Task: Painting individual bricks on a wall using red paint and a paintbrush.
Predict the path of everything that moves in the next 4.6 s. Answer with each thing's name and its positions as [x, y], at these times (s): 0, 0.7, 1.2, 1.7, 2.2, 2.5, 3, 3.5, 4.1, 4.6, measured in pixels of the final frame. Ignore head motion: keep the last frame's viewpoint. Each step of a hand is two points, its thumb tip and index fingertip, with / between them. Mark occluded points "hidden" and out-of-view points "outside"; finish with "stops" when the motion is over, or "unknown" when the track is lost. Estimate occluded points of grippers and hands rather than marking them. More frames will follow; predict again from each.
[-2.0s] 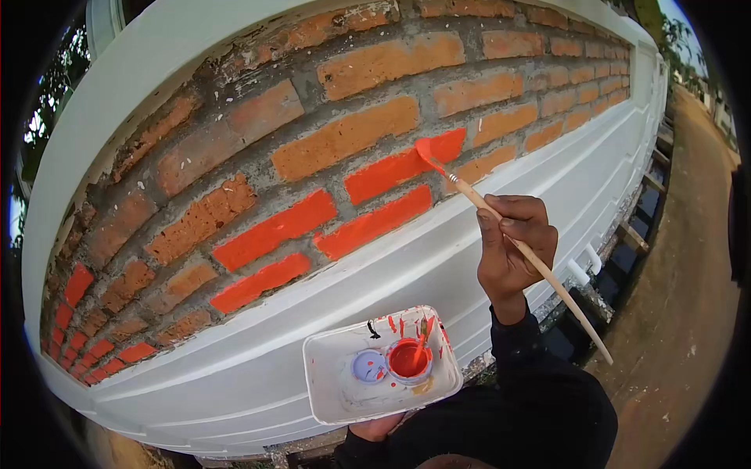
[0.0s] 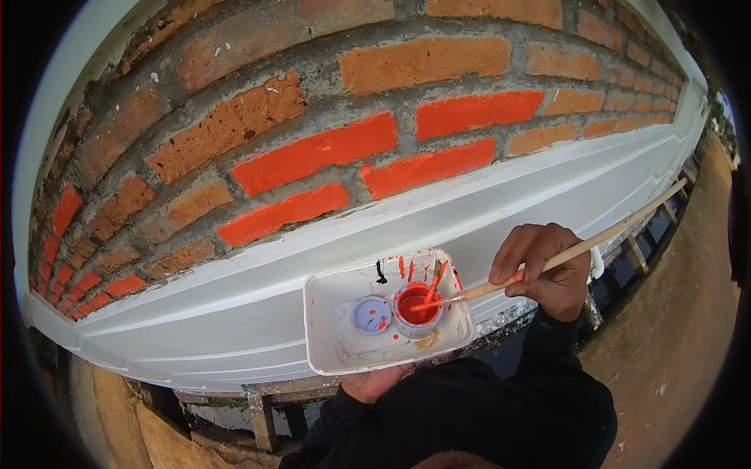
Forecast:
long wooden paintbrush: [556, 260] [499, 260] [567, 210] [572, 215] [556, 223] [586, 223] [569, 224] [544, 231] [542, 231] [566, 224]
left hand: [352, 321]/[396, 303] [345, 313]/[395, 290] [338, 320]/[389, 300] [349, 320]/[393, 303] [351, 320]/[391, 302] [347, 321]/[390, 302] [344, 320]/[390, 301] [335, 324]/[384, 304] [376, 347]/[397, 314] [373, 342]/[396, 317]
right hand: [507, 292]/[534, 274] [513, 256]/[520, 247] [566, 215]/[582, 221] [553, 206]/[577, 223] [533, 207]/[559, 222] [561, 197]/[581, 215] [540, 204]/[564, 220] [513, 210]/[542, 227] [511, 211]/[539, 228] [533, 196]/[558, 212]

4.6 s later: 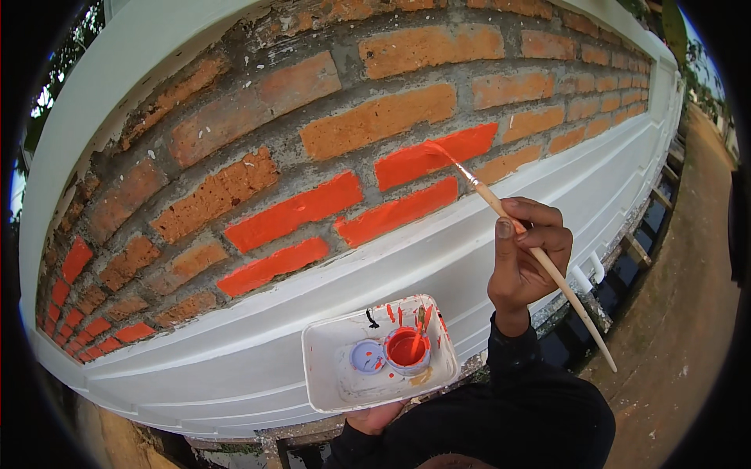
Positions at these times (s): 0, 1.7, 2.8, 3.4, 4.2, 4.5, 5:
long wooden paintbrush: [530, 244] [542, 258] [561, 225] [558, 227] [535, 257] [521, 265] [523, 258]
left hand: [370, 376]/[390, 351] [346, 358]/[390, 337] [347, 358]/[392, 339] [344, 359]/[389, 337] [338, 358]/[385, 337] [336, 361]/[385, 339] [361, 370]/[393, 351]
right hand: [495, 224]/[520, 235] [509, 235]/[526, 252] [524, 203]/[555, 208] [524, 205]/[554, 209] [495, 232]/[530, 236] [482, 249]/[520, 251] [469, 239]/[506, 243]

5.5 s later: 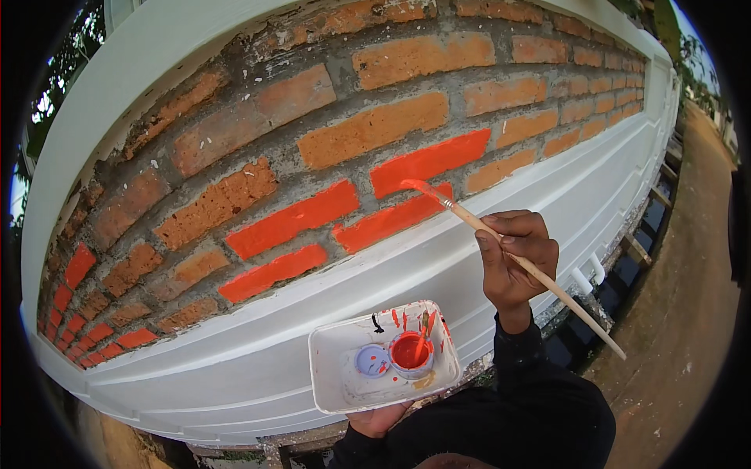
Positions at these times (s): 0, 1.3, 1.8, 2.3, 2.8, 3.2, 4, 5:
long wooden paintbrush: [521, 259] [501, 251] [545, 239] [529, 265] [523, 273] [498, 279] [564, 231] [507, 202]
left hand: [354, 372]/[396, 352] [360, 375]/[391, 351] [342, 364]/[391, 339] stops
right hand: [480, 235]/[512, 238] [460, 232]/[494, 233] [509, 220]/[539, 224] [495, 238]/[520, 248] [490, 241]/[514, 252] [459, 259]/[490, 268] [510, 165]/[539, 181] [429, 182]/[467, 178]

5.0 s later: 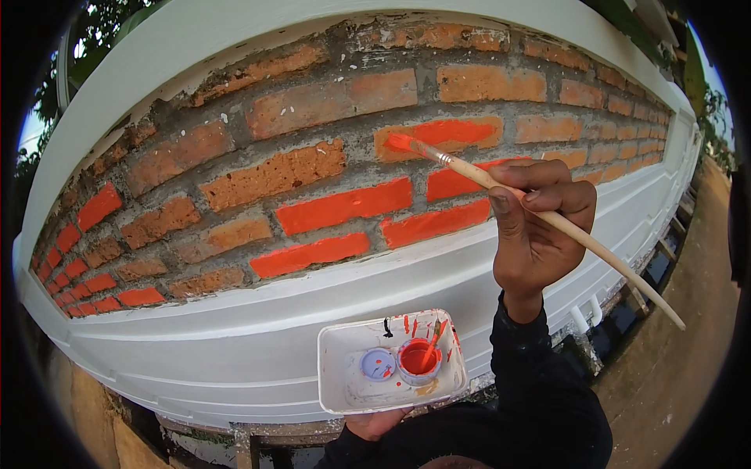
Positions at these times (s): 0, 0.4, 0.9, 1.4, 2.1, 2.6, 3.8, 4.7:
long wooden paintbrush: [549, 216] [542, 216] [591, 237] [570, 255] [527, 287] [521, 269] [522, 272] [546, 204]
white plastic tray with red paint jar: [392, 362] [391, 363] [389, 362] [391, 358] [392, 364] [393, 367] [379, 332] [393, 334]
right hand: [486, 190]/[520, 191] [470, 184]/[502, 187] [537, 186]/[560, 197] [510, 203]/[532, 220] [489, 315]/[530, 282] [469, 318]/[498, 286] [518, 286]/[549, 283] [533, 199]/[564, 204]

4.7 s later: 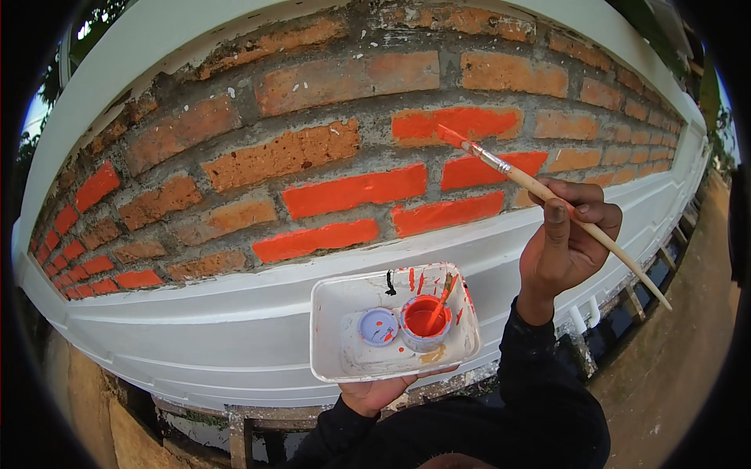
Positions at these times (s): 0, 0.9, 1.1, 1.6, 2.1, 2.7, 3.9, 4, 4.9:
long wooden paintbrush: [563, 208] [567, 216] [565, 219] [561, 227] [566, 219] [559, 229] [538, 248] [551, 233] [550, 232]
white plastic tray with red paint jar: [394, 322] [388, 345] [386, 345] [387, 346] [391, 346] hidden [390, 345] [391, 345] hidden
left hand: [348, 325]/[410, 304] [349, 349]/[389, 333] stops
right hand: [551, 201]/[581, 209] [517, 174]/[553, 184] [510, 172]/[544, 183] [500, 173]/[536, 185] [511, 170]/[545, 182] [507, 184]/[541, 196] [489, 202]/[524, 213] [503, 195]/[537, 207] [507, 209]/[538, 232]

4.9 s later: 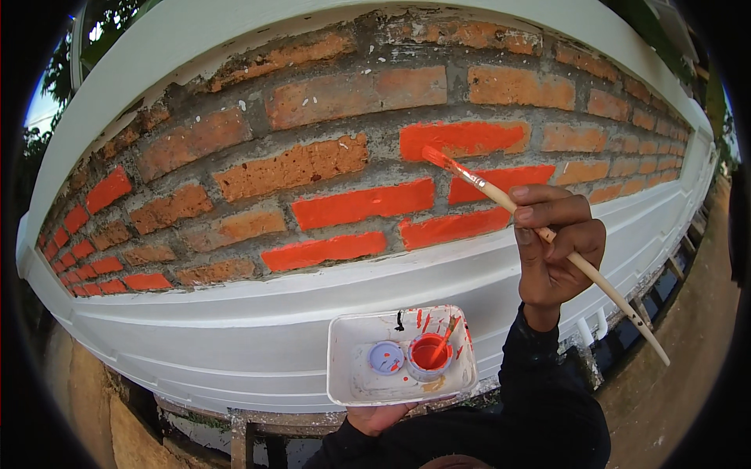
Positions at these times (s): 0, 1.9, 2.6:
long wooden paintbrush: [554, 240] [576, 259] [543, 281]
right hand: [511, 218]/[541, 240] [530, 216]/[547, 245] [499, 232]/[523, 256]

